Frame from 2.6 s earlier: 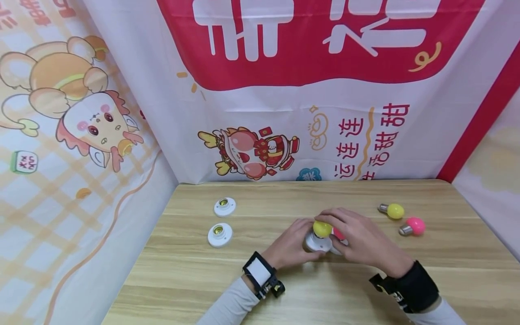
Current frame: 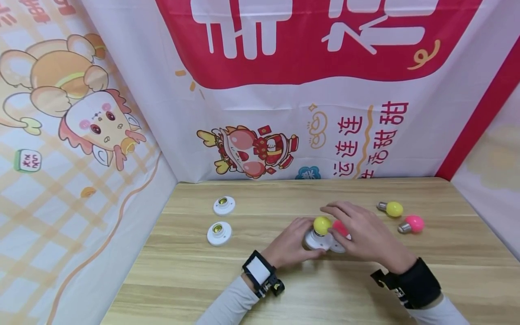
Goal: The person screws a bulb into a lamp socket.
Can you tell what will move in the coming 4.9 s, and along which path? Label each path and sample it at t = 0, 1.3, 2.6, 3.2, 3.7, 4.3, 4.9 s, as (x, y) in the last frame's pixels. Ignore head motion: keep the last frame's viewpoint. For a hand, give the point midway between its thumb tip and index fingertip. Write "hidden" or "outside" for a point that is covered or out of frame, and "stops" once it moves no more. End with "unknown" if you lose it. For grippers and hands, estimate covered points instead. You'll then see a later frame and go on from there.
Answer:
right hand: (319, 221) (317, 227) (317, 228) (317, 229) (315, 230) (314, 227) (311, 228)

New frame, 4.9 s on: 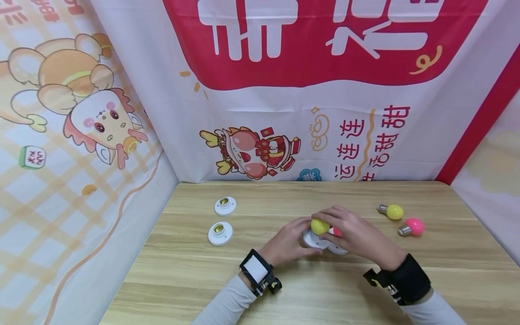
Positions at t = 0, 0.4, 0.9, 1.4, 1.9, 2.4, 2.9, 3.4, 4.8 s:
left hand: (317, 235) (317, 234) (316, 232) (308, 233) (307, 234) (307, 236) (306, 236) (306, 236) (269, 223)
right hand: (313, 229) (313, 226) (311, 224) (311, 225) (307, 226) (307, 228) (306, 228) (307, 228) (345, 217)

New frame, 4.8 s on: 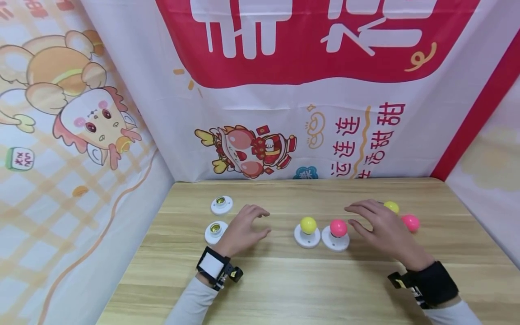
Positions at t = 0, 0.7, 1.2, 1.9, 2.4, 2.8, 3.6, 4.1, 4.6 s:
white lamp socket: (215, 231) (215, 231) (215, 231) (218, 231) (218, 231) (219, 231) (222, 230) (225, 231) (228, 230)
pink light bulb: (410, 223) (410, 223) (410, 223) (410, 225) (409, 225) (408, 227) (409, 225) (405, 222) (400, 220)
left hand: (266, 222) (242, 221) (228, 223) (221, 229) (217, 231) (218, 231) (222, 229) (224, 229) (227, 228)
right hand: (340, 215) (374, 217) (392, 222) (398, 224) (399, 225) (398, 227) (395, 226) (392, 222) (390, 220)

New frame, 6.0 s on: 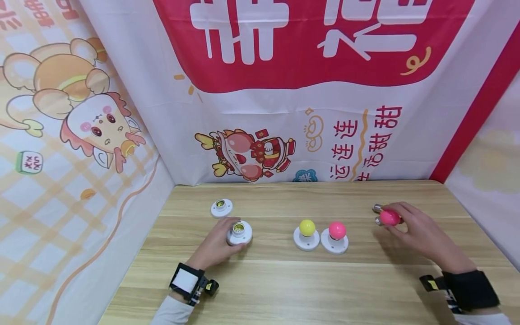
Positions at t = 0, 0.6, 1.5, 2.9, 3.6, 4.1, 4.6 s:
white lamp socket: (239, 232) (245, 233) (252, 233) (270, 230) (279, 229) (286, 229) (292, 229)
pink light bulb: (388, 218) (384, 217) (378, 215) (360, 216) (353, 215) (349, 216) (342, 217)
left hand: (240, 231) (245, 233) (253, 233) (270, 231) (278, 229) (286, 229) (292, 230)
right hand: (377, 219) (372, 218) (367, 217) (350, 216) (345, 217) (340, 219) (334, 220)

